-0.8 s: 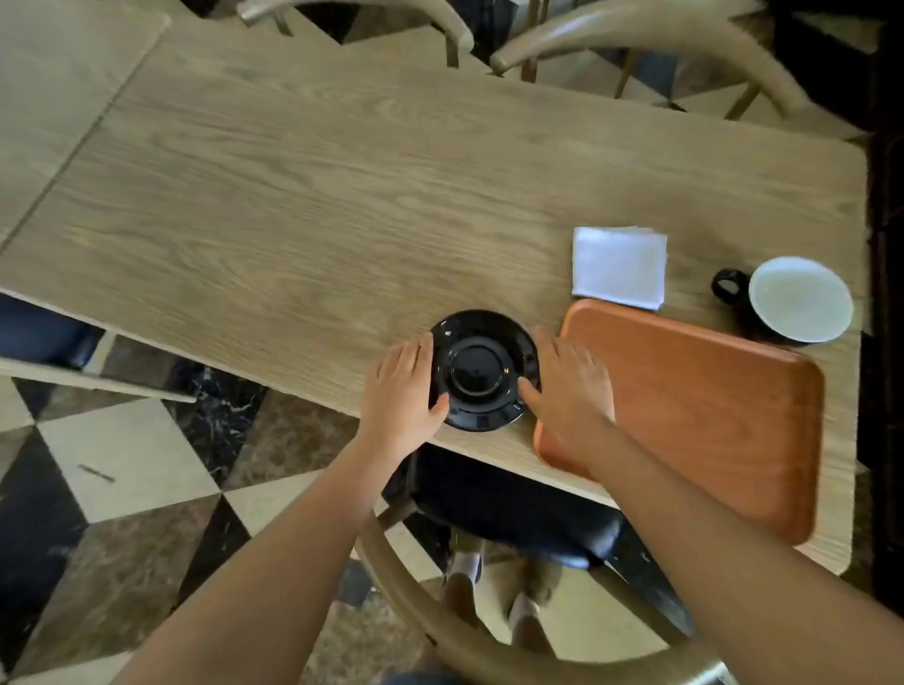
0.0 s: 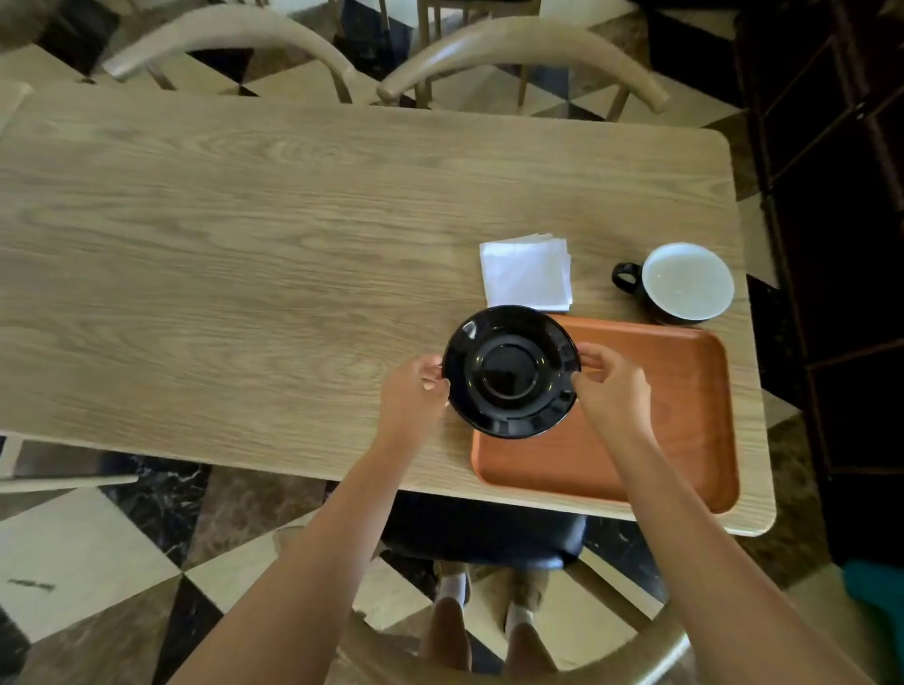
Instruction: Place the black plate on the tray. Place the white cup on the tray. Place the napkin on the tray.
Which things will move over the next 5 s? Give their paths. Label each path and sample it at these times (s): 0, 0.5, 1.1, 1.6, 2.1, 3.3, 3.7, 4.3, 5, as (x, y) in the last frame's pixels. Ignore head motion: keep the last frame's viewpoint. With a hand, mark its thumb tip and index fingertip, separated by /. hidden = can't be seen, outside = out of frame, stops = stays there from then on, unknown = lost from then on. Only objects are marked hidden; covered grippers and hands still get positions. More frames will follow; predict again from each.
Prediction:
black saucer plate: (510, 371) (535, 367) stops
black cup with white interior: (684, 284) (684, 284) (684, 284) (684, 284) (680, 284) (696, 347) stops
left hand: (444, 380)/(445, 360) (475, 368)/(479, 355) (478, 361)/(478, 347) (623, 318)/(634, 263) (654, 316)/(645, 287) (675, 382)/(653, 355) (601, 330)/(590, 292) (494, 286)/(499, 249) (481, 274)/(491, 264)
right hand: (575, 372)/(569, 343) (598, 375)/(586, 353) (594, 365)/(588, 349) (702, 328)/(715, 277) (700, 339)/(707, 316) (735, 382)/(735, 366) (685, 326)/(698, 301) (552, 286)/(549, 251) (561, 265)/(555, 240)

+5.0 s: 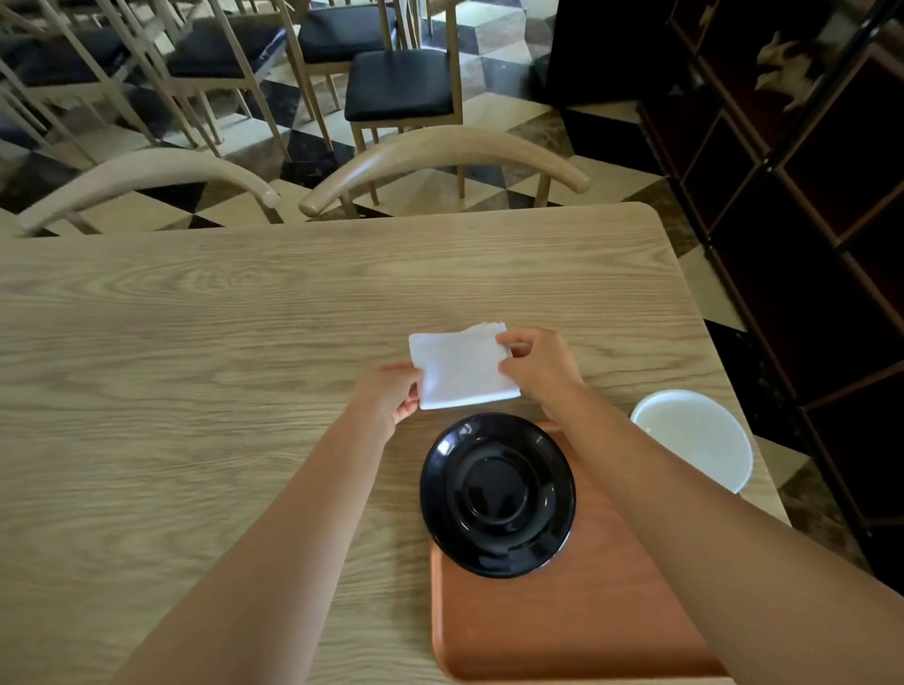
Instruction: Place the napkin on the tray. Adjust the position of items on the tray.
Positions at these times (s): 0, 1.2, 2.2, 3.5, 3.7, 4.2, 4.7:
black saucer plate: (497, 494) (497, 494) (497, 494) (503, 532) (503, 531) (489, 530) (489, 530)
folded white napkin: (463, 367) (694, 606) (681, 593) (700, 608) stops
left hand: (419, 387)/(426, 376) (644, 649)/(645, 599) outside/(658, 625) outside/(493, 614) outside/(492, 617) (647, 477)/(609, 424) (647, 461)/(632, 403)
right hand: (507, 365)/(497, 336) (758, 626)/(738, 591) (728, 669)/(719, 608) (583, 650)/(566, 601) (583, 648)/(565, 601) (712, 462)/(712, 421) (738, 455)/(718, 402)

